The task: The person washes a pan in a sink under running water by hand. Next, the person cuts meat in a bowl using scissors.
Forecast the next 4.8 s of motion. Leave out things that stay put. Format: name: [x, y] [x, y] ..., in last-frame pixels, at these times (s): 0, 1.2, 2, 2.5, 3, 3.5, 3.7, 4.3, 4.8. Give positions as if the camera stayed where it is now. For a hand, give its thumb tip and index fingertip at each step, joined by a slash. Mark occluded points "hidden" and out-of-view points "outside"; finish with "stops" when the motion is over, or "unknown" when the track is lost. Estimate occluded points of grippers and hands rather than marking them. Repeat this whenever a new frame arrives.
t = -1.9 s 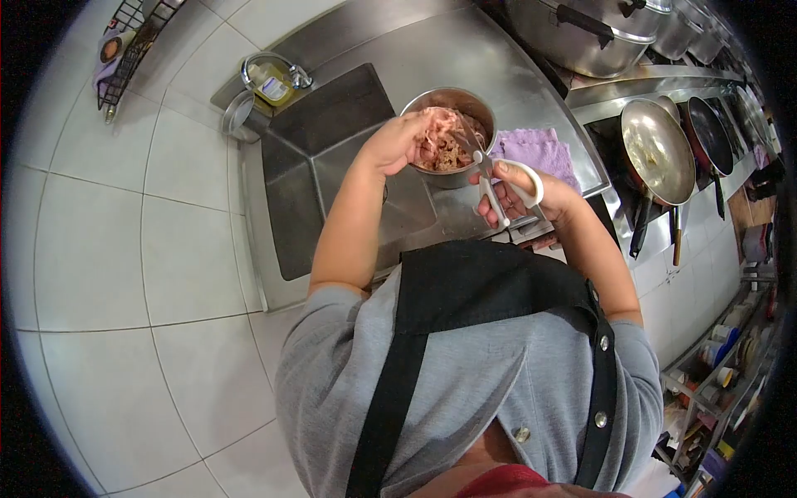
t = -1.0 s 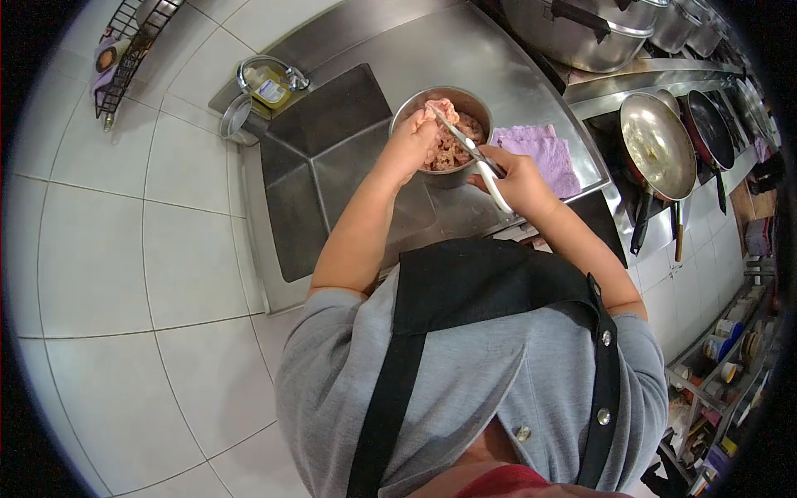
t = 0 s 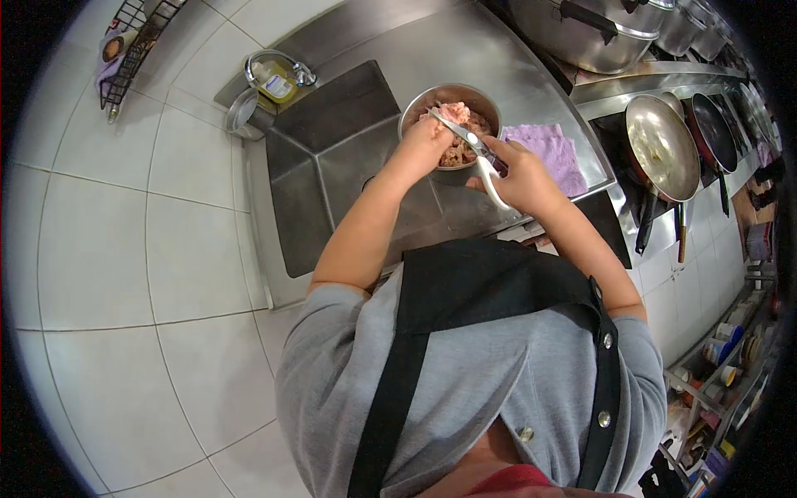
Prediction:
white-handled kitchen scissors: [479, 154] [493, 139] [510, 152] [512, 167] [515, 167] [523, 172] [530, 171] [524, 175] [523, 176]
raw pink meat: [450, 117] [445, 127] [450, 134] [452, 130] [449, 126] [447, 124] [453, 128] [448, 133] hidden
left hand: [452, 129]/[452, 127] [442, 117]/[429, 105] [434, 108]/[440, 98] [431, 142]/[432, 142] [464, 158]/[473, 150] [470, 151]/[466, 142] [459, 123]/[462, 106] [445, 107]/[440, 104] [468, 149]/[468, 143]
right hand: [477, 181]/[487, 140] [508, 132]/[482, 151] [516, 166]/[500, 165] [516, 183]/[506, 176] [519, 189]/[508, 174] [525, 198]/[514, 181] [532, 195]/[521, 178] [524, 198]/[514, 181] [521, 201]/[513, 181]

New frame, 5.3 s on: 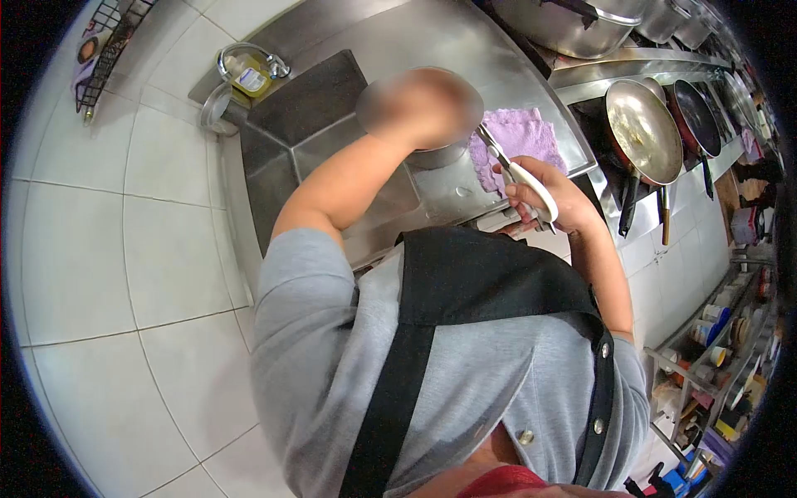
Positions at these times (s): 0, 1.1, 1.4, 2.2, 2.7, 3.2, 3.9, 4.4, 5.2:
white-handled kitchen scissors: [506, 163] [497, 170] [503, 166] [478, 154] [475, 147] [470, 145] [474, 122] [465, 135] [475, 146]
left hand: [455, 129]/[449, 126] [440, 133]/[434, 131] [446, 131]/[439, 129] [433, 104]/[438, 98] [435, 110]/[436, 100] [429, 124]/[443, 112] [417, 110]/[423, 96] [438, 109]/[439, 94] [444, 105]/[446, 98]
right hand: [506, 191]/[497, 173] [498, 197]/[488, 179] [503, 191]/[495, 175] [466, 183]/[475, 145] [468, 166]/[471, 143] [456, 171]/[472, 133] [474, 120]/[462, 132] [456, 150]/[454, 150] [486, 140]/[455, 157]

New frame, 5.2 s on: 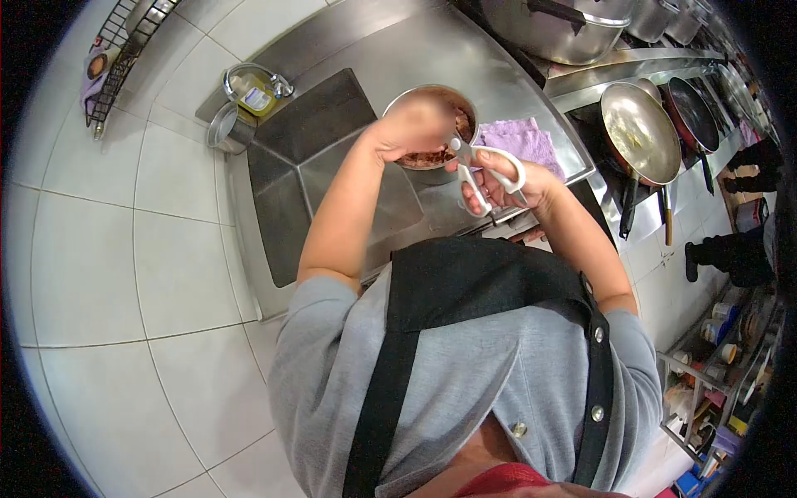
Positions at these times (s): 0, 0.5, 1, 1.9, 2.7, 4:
white-handled kitchen scissors: [471, 157] [496, 166] [498, 174] [472, 174] [477, 157] [468, 152]
raw pink meat: [435, 132] [423, 117] [434, 122] [429, 117] [450, 108] [433, 127]
left hand: [440, 119]/[443, 113] [421, 111]/[424, 109] [436, 103]/[431, 114] [425, 105]/[433, 119] [437, 118]/[441, 128] [435, 139]/[426, 111]
right hand: [480, 151]/[453, 169] [511, 182]/[484, 179] [498, 195]/[485, 184] [468, 196]/[472, 196] [465, 186]/[471, 151] [472, 144]/[459, 166]

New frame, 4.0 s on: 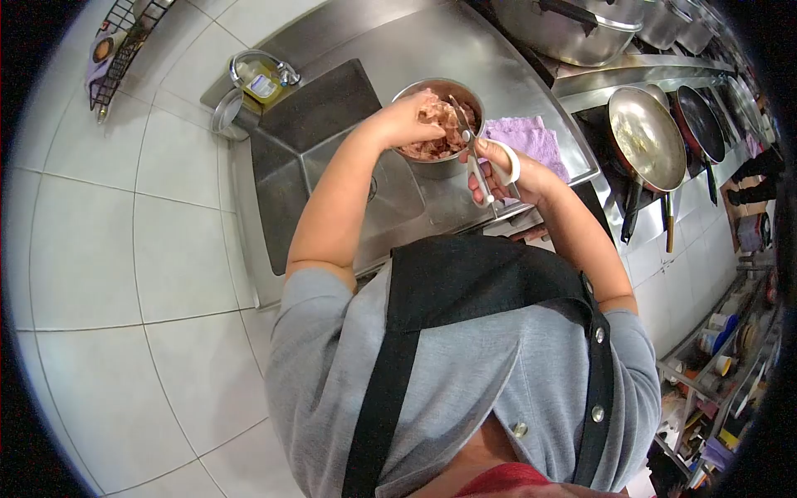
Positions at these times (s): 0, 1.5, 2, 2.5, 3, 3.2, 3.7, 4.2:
white-handled kitchen scissors: [473, 147] [456, 134] [500, 168] [512, 166] [503, 171] [499, 171] [500, 166] [493, 157]
left hand: [440, 132]/[432, 104] [431, 99]/[430, 82] [435, 118]/[441, 108] [418, 143]/[409, 140] [422, 155]/[421, 145] [422, 156]/[420, 147] [427, 147]/[425, 135] [421, 136]/[417, 122]
right hand: [477, 138]/[463, 160] [473, 128]/[445, 147] [506, 195]/[491, 181] [520, 195]/[503, 182] [508, 200]/[498, 186] [503, 202]/[492, 186] [500, 195]/[492, 180] [494, 183]/[487, 171]

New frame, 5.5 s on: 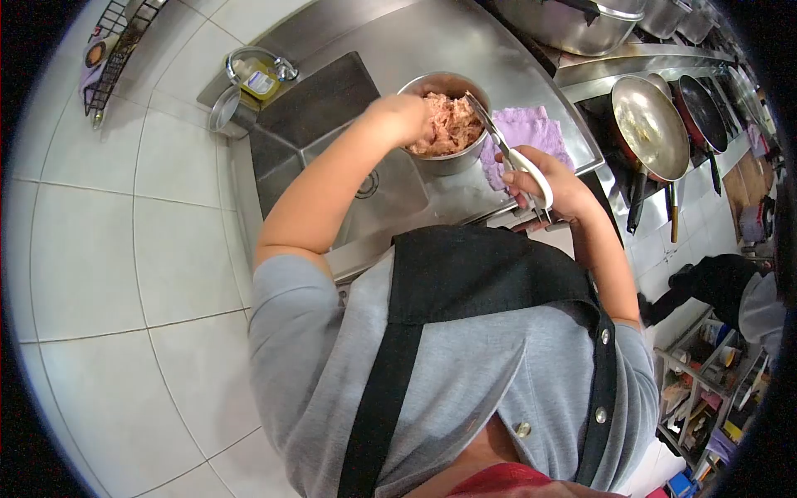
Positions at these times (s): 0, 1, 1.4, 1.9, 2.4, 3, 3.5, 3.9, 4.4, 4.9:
white-handled kitchen scissors: [506, 151] [499, 149] [477, 150] [472, 147] [475, 150] [473, 145] [478, 142] [475, 140] [470, 137] [471, 132]
raw pink meat: [445, 123] [428, 79] [431, 86] [425, 91] [427, 95] [424, 98] [434, 101] stops
left hand: [432, 125]/[423, 113] [415, 73]/[427, 68] [431, 74]/[434, 70] [437, 93]/[439, 83] [436, 104]/[440, 85] [432, 106]/[437, 89] [442, 110]/[440, 103] [441, 117]/[447, 112] [439, 119]/[449, 110] [433, 113]/[435, 108]
right hand: [504, 177]/[498, 164] [502, 179]/[483, 166] [471, 185]/[466, 163] [460, 170]/[465, 144] [462, 183]/[472, 143] [463, 173]/[471, 147] [471, 169]/[483, 133] [469, 169]/[482, 124] [465, 163]/[479, 123] [467, 158]/[476, 125]

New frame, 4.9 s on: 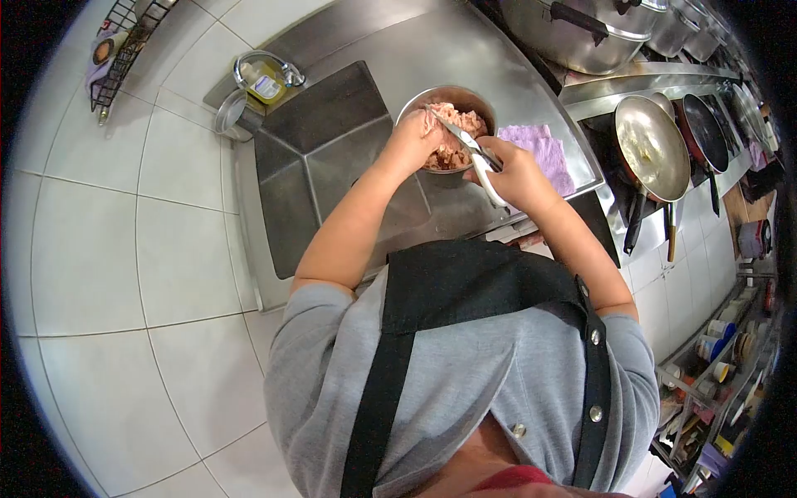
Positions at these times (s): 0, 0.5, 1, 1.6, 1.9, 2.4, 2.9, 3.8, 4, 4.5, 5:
left hand: [438, 131]/[440, 126] [445, 132]/[444, 120] [452, 136]/[447, 123] [446, 132]/[449, 124] [445, 127]/[452, 116] [454, 127]/[462, 122] [451, 120]/[457, 118] [429, 113]/[428, 96] [434, 117]/[429, 100] [428, 116]/[439, 112] [446, 139]/[448, 130]
right hand: [470, 178]/[480, 145] [484, 172]/[485, 144] [481, 169]/[483, 141] [481, 149]/[468, 163] [461, 181]/[477, 148] [468, 183]/[482, 146] [471, 188]/[487, 147] [462, 188]/[455, 178] [455, 197]/[472, 153] [482, 178]/[482, 149] [468, 189]/[479, 138]

